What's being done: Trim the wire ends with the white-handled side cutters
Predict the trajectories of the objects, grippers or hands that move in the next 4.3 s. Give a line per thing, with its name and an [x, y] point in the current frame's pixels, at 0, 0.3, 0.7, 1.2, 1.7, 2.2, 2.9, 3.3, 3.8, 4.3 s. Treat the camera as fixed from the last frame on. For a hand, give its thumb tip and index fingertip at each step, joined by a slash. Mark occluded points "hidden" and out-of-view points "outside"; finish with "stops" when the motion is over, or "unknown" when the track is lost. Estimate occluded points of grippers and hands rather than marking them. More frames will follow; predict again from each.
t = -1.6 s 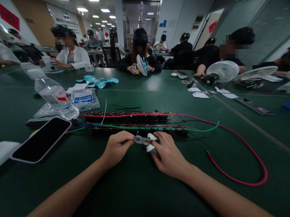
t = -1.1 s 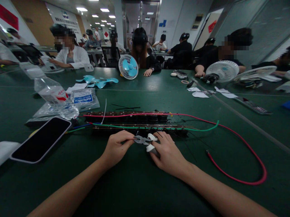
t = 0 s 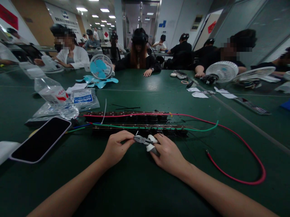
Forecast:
left hand: [135, 139]/[137, 141] [134, 139]/[137, 140] [134, 139]/[137, 139] [135, 139]/[138, 140] [135, 140]/[137, 141] [136, 141]/[137, 142] [137, 139]/[138, 140] [140, 140]/[139, 140] [137, 146]/[138, 144] [136, 146]/[136, 145]
right hand: [152, 149]/[152, 150] [154, 150]/[150, 144] [153, 151]/[149, 144] [152, 149]/[150, 146] [151, 149]/[152, 148] [152, 149]/[154, 149] [155, 146]/[154, 144] [154, 148]/[152, 144] [153, 150]/[149, 145] [153, 151]/[150, 146]

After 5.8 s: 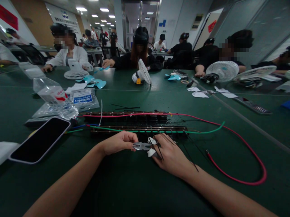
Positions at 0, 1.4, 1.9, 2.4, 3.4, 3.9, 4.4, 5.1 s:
white-handled side cutters: [148, 147] [148, 144] [153, 139] [154, 138] [154, 139] stops
left hand: [138, 148]/[136, 146] [135, 144]/[135, 144] [140, 138]/[139, 136] [138, 134]/[142, 133] [139, 135]/[143, 136] [139, 138]/[144, 140] stops
right hand: [153, 151]/[152, 148] [153, 150]/[151, 144] [156, 146]/[157, 148] [157, 145]/[158, 148] [157, 147]/[153, 143] stops

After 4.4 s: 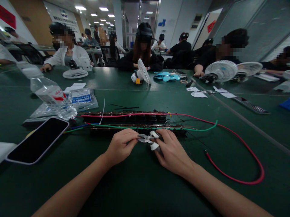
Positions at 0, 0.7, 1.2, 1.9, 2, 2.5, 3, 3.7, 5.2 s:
right hand: [156, 148]/[152, 141] [156, 147]/[153, 141] [156, 148]/[153, 142] [156, 148]/[153, 142] [156, 148]/[153, 142] [155, 147]/[153, 143] [156, 148]/[155, 146] [156, 148]/[157, 150] [156, 147]/[153, 141]

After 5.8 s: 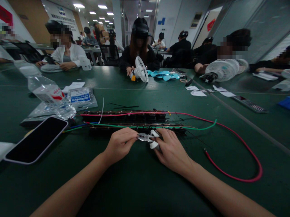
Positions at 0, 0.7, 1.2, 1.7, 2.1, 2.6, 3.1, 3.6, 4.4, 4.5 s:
right hand: [155, 145]/[152, 140] [155, 146]/[153, 142] [155, 146]/[155, 145] [155, 146]/[156, 148] [155, 146]/[153, 143] [155, 146]/[153, 142] stops

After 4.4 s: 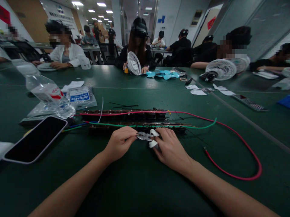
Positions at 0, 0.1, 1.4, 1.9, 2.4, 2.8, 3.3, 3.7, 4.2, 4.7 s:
right hand: [154, 145]/[152, 139] [154, 145]/[152, 139] [155, 145]/[155, 145] [155, 144]/[152, 139] [155, 145]/[151, 139] [155, 145]/[151, 139] [155, 145]/[151, 138] [154, 145]/[152, 140] [155, 146]/[153, 143] [154, 145]/[154, 144]

